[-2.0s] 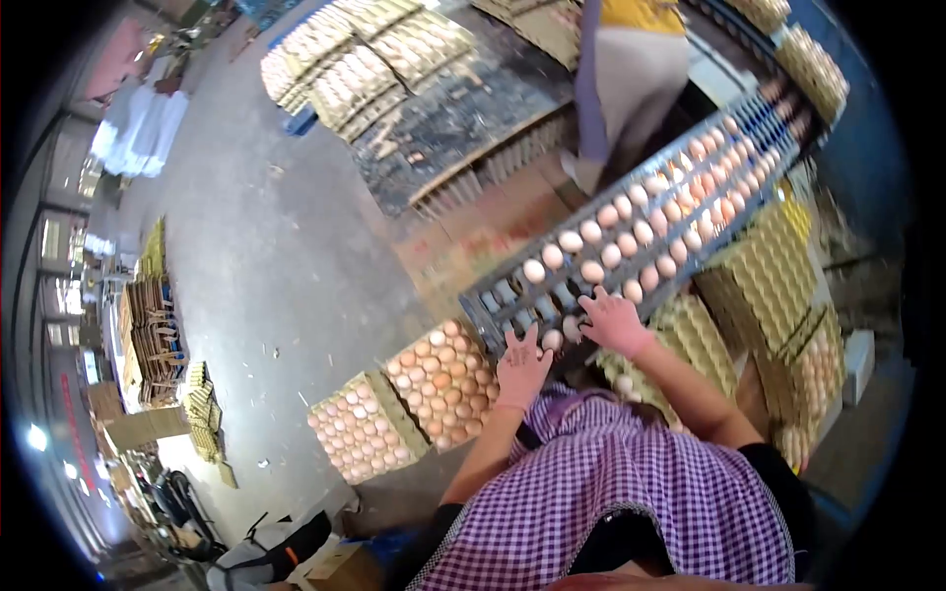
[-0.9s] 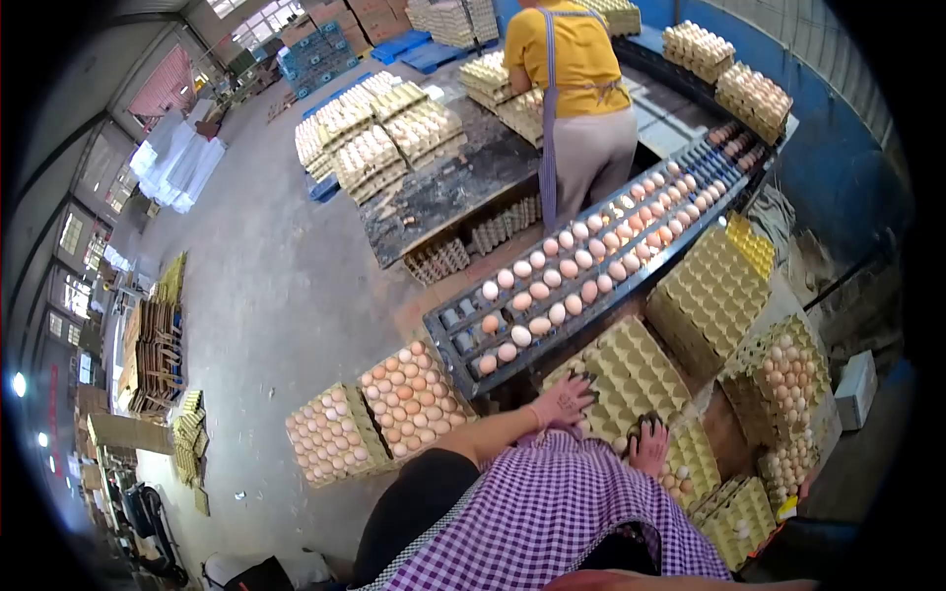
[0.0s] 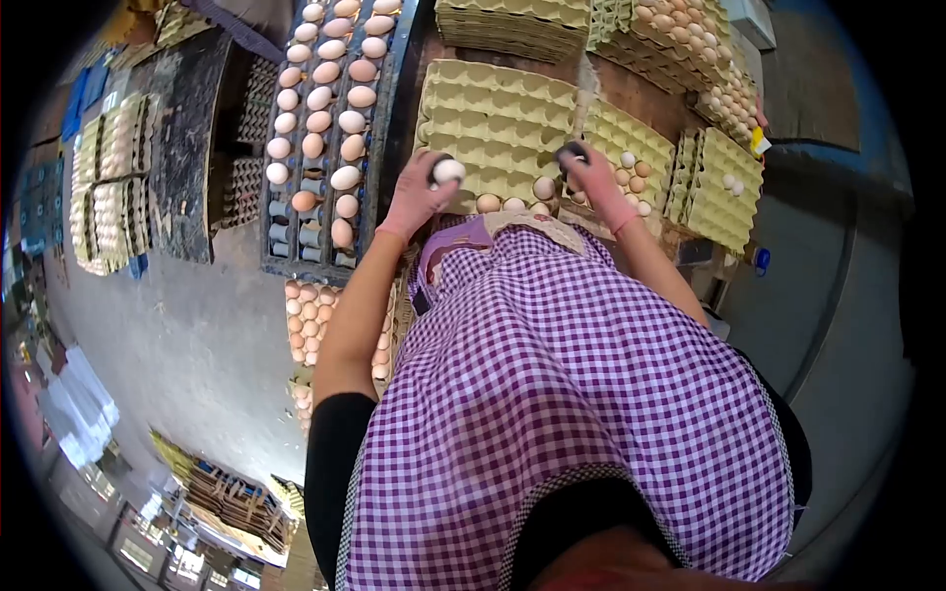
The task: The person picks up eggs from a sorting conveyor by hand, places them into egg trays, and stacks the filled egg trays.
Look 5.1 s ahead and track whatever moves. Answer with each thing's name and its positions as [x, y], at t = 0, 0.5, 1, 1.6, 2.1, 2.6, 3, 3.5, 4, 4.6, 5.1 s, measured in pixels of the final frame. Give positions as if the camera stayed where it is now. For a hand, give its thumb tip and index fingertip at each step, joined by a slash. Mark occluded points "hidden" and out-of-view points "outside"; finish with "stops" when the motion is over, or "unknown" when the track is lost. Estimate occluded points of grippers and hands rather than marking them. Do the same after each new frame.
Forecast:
green pulp egg tray: [495, 136] [495, 136] [495, 136] [495, 136] [495, 136] [495, 136] [495, 136] [495, 136] [486, 126] [504, 112] outside
handful of eggs: [446, 173] [479, 199] [465, 189] [306, 229] [294, 194] hidden hidden hidden hidden hidden hidden
handful of eggs: [571, 163] [547, 178] [524, 176] [297, 207] [261, 135] hidden hidden hidden hidden hidden hidden
handful of eggs: hidden hidden hidden hidden hidden hidden [546, 204] [543, 202] [310, 197] [325, 171] hidden
left hand: [454, 182]/[447, 153] [479, 197]/[473, 191] [479, 207]/[467, 180] [316, 235]/[295, 227] [287, 187]/[273, 183] [281, 179]/[257, 185] [484, 168]/[477, 138] [532, 212]/[543, 198] [320, 200]/[304, 199] [379, 172]/[358, 151] [340, 192]/[322, 177]
right hand: [558, 160]/[561, 150] [544, 193]/[544, 160] [519, 190]/[512, 168] [313, 210]/[296, 203] [281, 159]/[267, 151] [358, 121]/[338, 100] [607, 160]/[609, 142] [571, 172]/[570, 154] [528, 181]/[525, 148] [516, 182]/[510, 145] outside

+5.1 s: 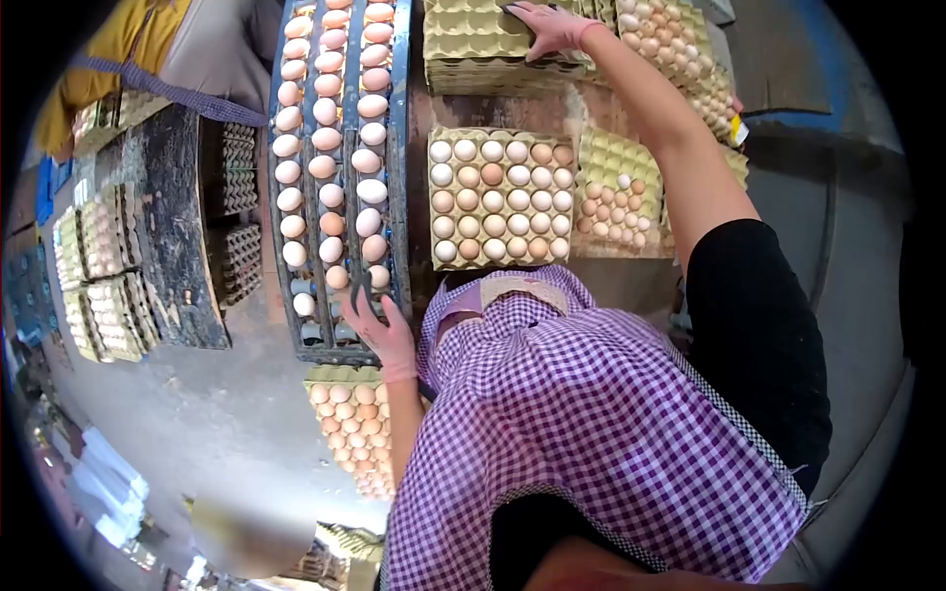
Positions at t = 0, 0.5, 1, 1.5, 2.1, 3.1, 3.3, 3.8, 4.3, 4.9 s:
green pulp egg tray: [491, 24] [504, 40] stops
handful of eggs: [452, 151] [452, 151] [446, 163] [439, 158] [473, 164] [359, 294] [356, 282] hidden hidden hidden
handful of eggs: [550, 154] [550, 154] [552, 152] [523, 145] [571, 185] [305, 283] [303, 279] hidden hidden hidden
left hand: [386, 297]/[363, 285] [488, 143]/[476, 119] [483, 174]/[476, 153] [468, 166]/[459, 142] [490, 171]/[484, 150] [350, 315]/[324, 307] [339, 318]/[317, 312] [318, 340]/[301, 338] [473, 189]/[469, 164] [520, 189]/[524, 170]
right hand: [528, 56]/[514, 8] [530, 129]/[530, 103] [542, 169]/[535, 153] [511, 165]/[512, 149] [576, 180]/[562, 178] [341, 291]/[321, 290] [336, 290]/[316, 286] [385, 341]/[372, 340] [497, 195]/[491, 174] [558, 190]/[562, 168]

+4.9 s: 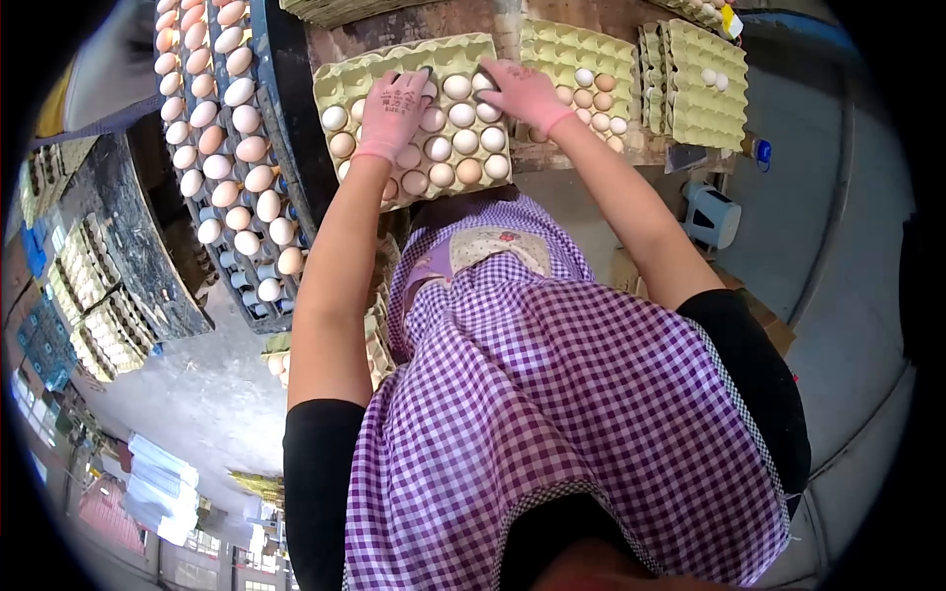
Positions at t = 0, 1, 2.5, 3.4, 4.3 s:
handful of eggs: [483, 84] [568, 75] hidden hidden hidden
handful of eggs: hidden hidden [414, 144] [433, 135] [291, 298]
handful of eggs: hidden hidden [453, 124] hidden [277, 277]
left hand: [427, 103]/[427, 78] [575, 76]/[559, 62] [432, 163]/[428, 149] [472, 153]/[446, 118] [302, 298]/[279, 299]
right hand: [481, 92]/[485, 64] [570, 78]/[578, 67] [457, 118]/[452, 110] [500, 139]/[488, 117] [276, 273]/[252, 254]

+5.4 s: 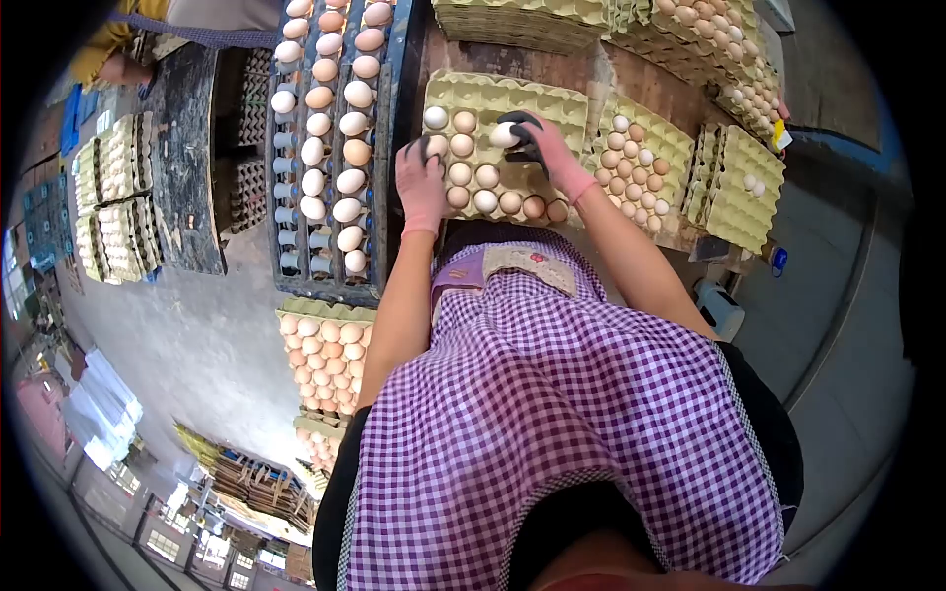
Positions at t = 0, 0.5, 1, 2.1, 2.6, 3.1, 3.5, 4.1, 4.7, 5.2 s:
handful of eggs: [436, 133] [429, 128] [387, 228] [299, 192] [267, 188] hidden hidden hidden hidden hidden
handful of eggs: [506, 134] [477, 119] [464, 144] [313, 165] [274, 128] hidden hidden hidden hidden hidden
handful of eggs: hidden hidden hidden hidden hidden [456, 196] [456, 196] [473, 198] [477, 197] [364, 191]
handful of eggs: hidden hidden hidden hidden hidden [452, 183] [469, 174] [492, 176] [518, 191] [381, 194]
left hand: [435, 157]/[426, 140] [445, 121]/[431, 113] [385, 219]/[390, 189] [301, 199]/[290, 189] [270, 202]/[264, 196] [380, 136]/[368, 122] [437, 208]/[437, 187] [467, 211]/[461, 191] [480, 208]/[474, 190] [367, 221]/[340, 212]
right hand: [500, 135]/[496, 125] [486, 117]/[485, 106] [470, 148]/[469, 132] [326, 173]/[315, 136] [261, 137]/[261, 115] [433, 129]/[431, 102] [467, 178]/[459, 155] [491, 180]/[489, 167] [516, 206]/[509, 180] [401, 197]/[386, 158]

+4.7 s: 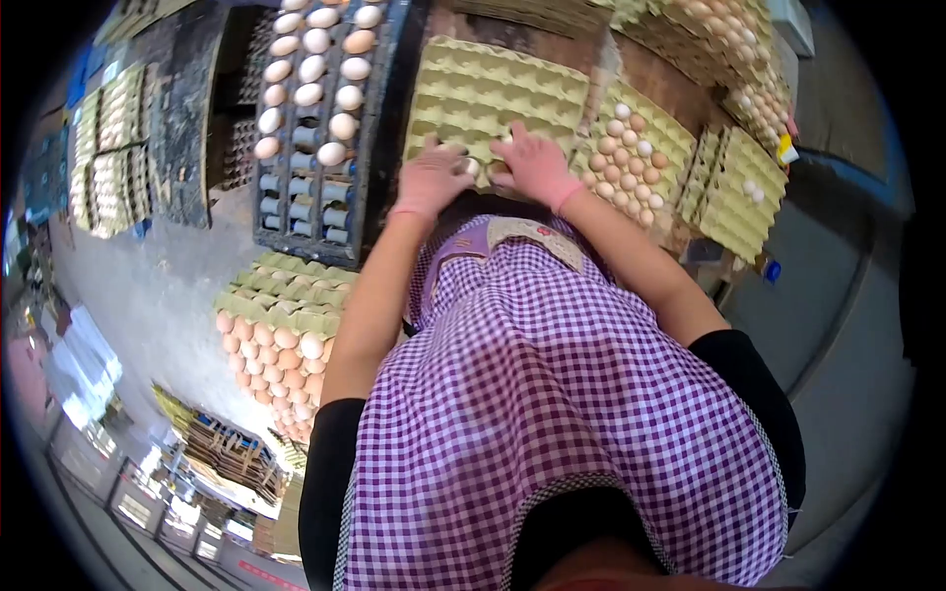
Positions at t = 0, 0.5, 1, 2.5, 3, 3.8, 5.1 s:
green pulp egg tray: [494, 118] [494, 118] [494, 118] [516, 112] [496, 113] outside outside
handful of eggs: [464, 165] [347, 146] [310, 188] hidden hidden hidden hidden
handful of eggs: [504, 157] [356, 140] [277, 153] hidden hidden hidden hidden
left hand: [463, 173]/[460, 154] [341, 171]/[317, 161] [303, 206]/[278, 200] [562, 180]/[554, 152] [446, 153]/[432, 138] [603, 87]/outside [453, 160]/[445, 148]
right hand: [502, 175]/[497, 147] [378, 148]/[369, 109] [313, 174]/[296, 166] [627, 155]/[627, 150] [685, 132]/[688, 136] [597, 34]/outside [528, 90]/[531, 79]

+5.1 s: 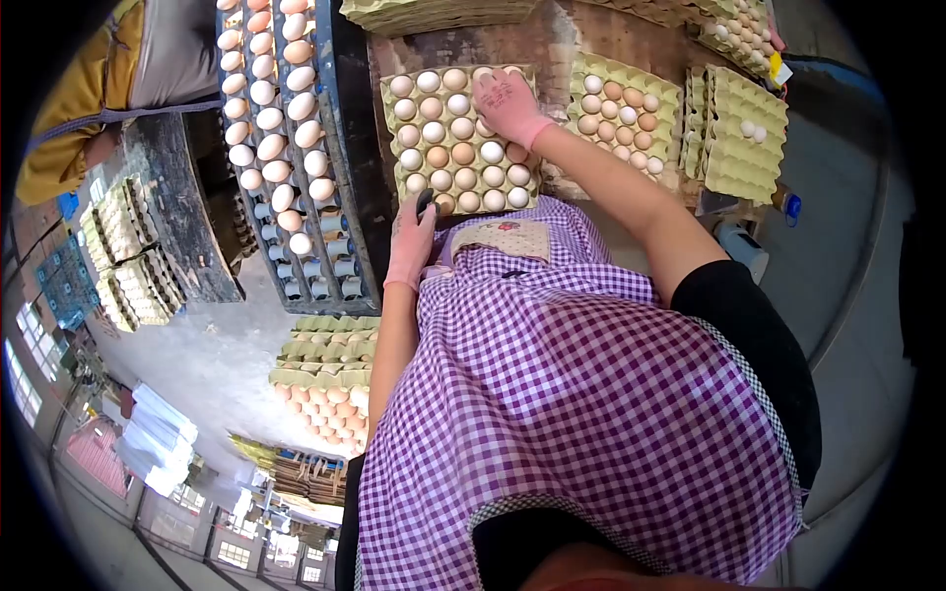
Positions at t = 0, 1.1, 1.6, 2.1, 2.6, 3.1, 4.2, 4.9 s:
handful of eggs: [414, 84] [414, 84] [413, 83] [385, 100] [381, 151] [327, 250] hidden hidden
handful of eggs: [495, 78] [495, 78] [487, 79] [458, 64] [431, 89] [302, 195] hidden hidden
handful of eggs: hidden hidden hidden hidden hidden [363, 211] [400, 112] [397, 162]
handful of eggs: hidden hidden hidden hidden hidden hidden [459, 105] [518, 116]
left hand: [431, 206]/[422, 193] [431, 218]/[417, 209] [434, 86]/[422, 62] [402, 113]/[401, 96] [392, 165]/[378, 151] [330, 264]/[305, 254] [393, 111]/[391, 94] [403, 155]/[407, 130]
right hand: [483, 106]/[483, 93] outside [476, 82]/[483, 59] [462, 81]/[448, 66] [426, 111]/[417, 83] [305, 220]/[280, 203] [456, 102]/[462, 89] [510, 110]/[499, 94]

